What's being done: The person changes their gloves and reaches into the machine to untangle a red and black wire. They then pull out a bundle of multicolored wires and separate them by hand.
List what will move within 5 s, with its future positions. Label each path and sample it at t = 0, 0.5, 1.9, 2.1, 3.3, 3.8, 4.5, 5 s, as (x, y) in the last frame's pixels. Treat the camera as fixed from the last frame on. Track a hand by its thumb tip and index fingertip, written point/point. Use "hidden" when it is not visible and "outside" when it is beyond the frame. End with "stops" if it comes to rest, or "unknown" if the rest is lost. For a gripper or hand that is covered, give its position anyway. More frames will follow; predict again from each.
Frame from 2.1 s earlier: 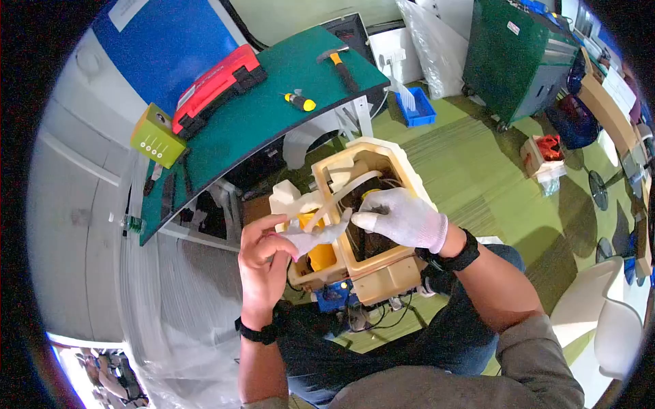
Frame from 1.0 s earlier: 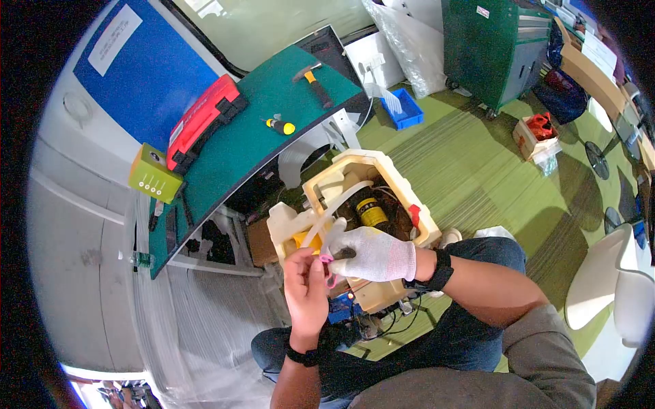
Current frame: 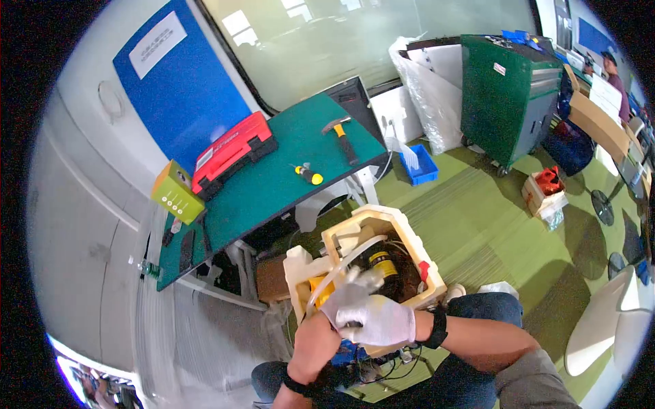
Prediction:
left hand: (339, 324)/(332, 315) (348, 319)/(344, 306) (268, 284)/(256, 267) (268, 299)/(266, 288) (317, 305)/(303, 297) (304, 299)/(298, 280) (332, 294)/(320, 270) (282, 250)/(281, 242)
right hand: (345, 333)/(345, 328) (340, 359)/(342, 357) (308, 322)/(308, 319) (301, 350)/(300, 346) (311, 314)/(308, 305) (313, 317)/(309, 313) (309, 335)/(294, 318) (324, 295)/(324, 281)

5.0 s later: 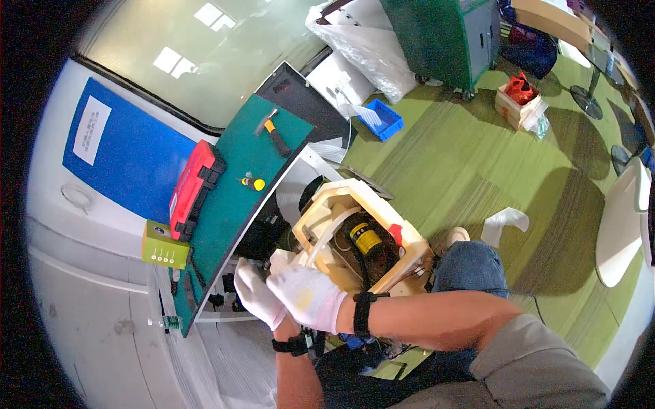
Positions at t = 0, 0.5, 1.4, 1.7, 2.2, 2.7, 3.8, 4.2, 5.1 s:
black pump with yellow label: (365, 239) (365, 239) (365, 239) (365, 239) (365, 239) (365, 239) (365, 239) (365, 239) (344, 235)
translucent white hose: (322, 238) (322, 238) (322, 238) (322, 238) (322, 238) (322, 238) (322, 238) (322, 238) (297, 250)
left hand: (237, 270)/(239, 261) (236, 283)/(239, 276) (297, 294)/(292, 287) (326, 285)/(321, 279) (319, 292)/(313, 285) (321, 294)/(316, 284) (324, 296)/(318, 285) (324, 300)/(317, 287) (320, 292)/(316, 282)
right hand: (287, 298)/(284, 285) (298, 339)/(303, 335) (316, 242)/(327, 238) (335, 233)/(347, 229) (333, 241)/(341, 233) (335, 242)/(345, 235) (351, 257)/(359, 251) (378, 278)/(378, 268) (333, 260)/(346, 256)

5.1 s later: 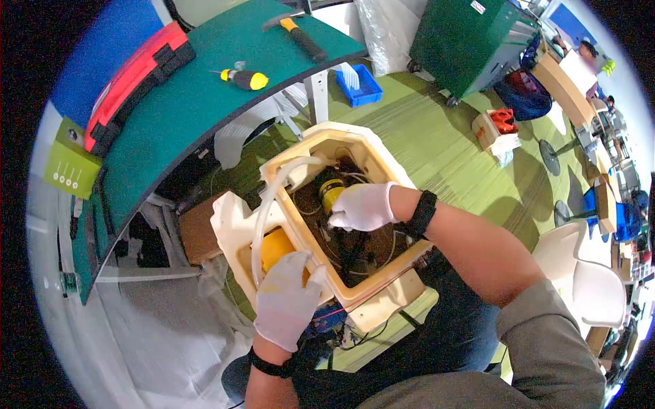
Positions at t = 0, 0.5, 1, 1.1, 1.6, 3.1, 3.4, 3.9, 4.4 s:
black pump with yellow label: (333, 194) (351, 200) (349, 194) (348, 193) (346, 188) hidden hidden (352, 243) (348, 227)
translucent white hose: (267, 199) (261, 185) (264, 185) (264, 186) (283, 177) (268, 205) (271, 208) (274, 208) (279, 203)
left hand: (319, 272)/(307, 256) (320, 267)/(309, 253) (373, 240)/(357, 233) (378, 246)/(359, 245) (374, 241)/(361, 243) (352, 281)/(338, 270) (342, 275)/(334, 260) (270, 251)/(256, 234) (382, 273)/(385, 252)
right hand: (334, 226)/(343, 223) (329, 156)/(334, 166) (330, 150)/(335, 164) (329, 145)/(332, 160) (355, 127)/(350, 148) (315, 228)/(329, 230) (319, 229)/(327, 226) (328, 228)/(326, 225) (323, 180)/(317, 184)

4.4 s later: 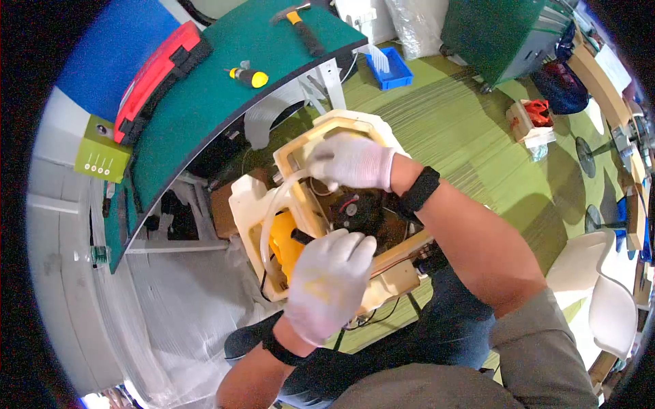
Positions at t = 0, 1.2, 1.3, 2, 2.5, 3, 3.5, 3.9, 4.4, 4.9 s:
red and black wire: (348, 202) hidden hidden (354, 203) (357, 201) (361, 199) (312, 195) (273, 203) (258, 146) (245, 188)
black pump with yellow label: (356, 212) (370, 211) (367, 212) (355, 214) (371, 218) (347, 224) stops
left hand: (360, 262)/(363, 243) (366, 218)/(358, 197) (361, 222)/(353, 198) (369, 192)/(354, 178) (380, 193)/(391, 185) (357, 195)/(343, 187) (278, 220)/(294, 211) (255, 225)/(251, 192) (226, 227)/(235, 213) (275, 245)/(287, 225)
right hand: (316, 170)/(314, 173) (360, 106)/(357, 111) (361, 106)/(357, 112) (380, 90)/(369, 94) (401, 75)/(392, 83) (383, 87)/(373, 95) (322, 171)/(315, 149) (291, 189)/(288, 184) (345, 86)/(334, 88) (284, 224)/(269, 216)

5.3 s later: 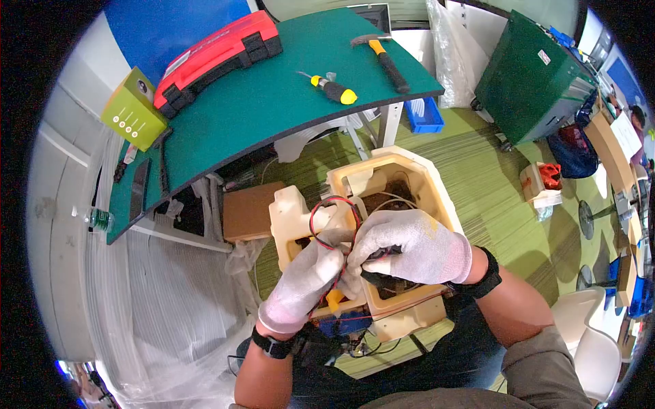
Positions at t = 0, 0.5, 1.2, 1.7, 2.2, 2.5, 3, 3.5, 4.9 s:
red and black wire: (333, 204) (329, 229) (364, 248) (354, 234) (350, 226) (359, 216) (355, 222) (378, 204) (363, 264)
left hand: (338, 252)/(356, 245) (320, 237)/(339, 236) (362, 261)/(365, 272) (347, 250)/(341, 262) (329, 238)/(339, 257) (336, 242)/(339, 253) (318, 232)/(334, 226) (346, 248)/(349, 238) (338, 258)/(346, 242)
right hand: (372, 266)/(361, 262) (378, 229)/(370, 225) (367, 242)/(365, 239) (353, 256)/(350, 202) (373, 228)/(373, 215) (379, 213)/(379, 204) (390, 212)/(384, 203) (411, 181)/(407, 179) (367, 248)/(356, 240)

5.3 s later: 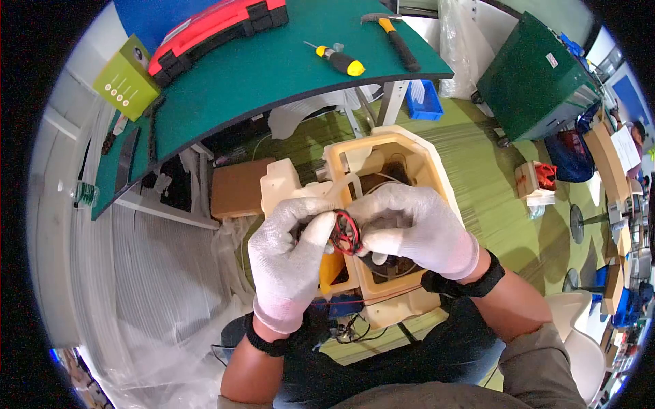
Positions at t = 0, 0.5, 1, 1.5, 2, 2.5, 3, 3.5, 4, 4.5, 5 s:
red and black wire: (346, 233) (352, 227) (347, 226) (374, 222) (365, 221) (357, 228) (359, 228) (346, 214) (347, 198) (346, 215) (353, 213)
left hand: (331, 222)/(329, 210) (333, 223)/(329, 209) (333, 226)/(332, 212) (349, 238)/(351, 225) (355, 237)/(353, 201) (366, 248)/(346, 194) (345, 231)/(338, 193) (327, 225)/(331, 200) (263, 206)/(261, 168) (325, 227)/(325, 218) (338, 221)/(341, 213)
right hand: (363, 246)/(355, 221) (363, 231)/(361, 202) (353, 241)/(361, 221) (379, 195)/(379, 201) (367, 211)/(364, 212) (377, 234)/(368, 202) (371, 228)/(370, 163) (377, 216)/(368, 215) (375, 198)/(373, 191) (388, 219)/(390, 206) (358, 230)/(353, 225)

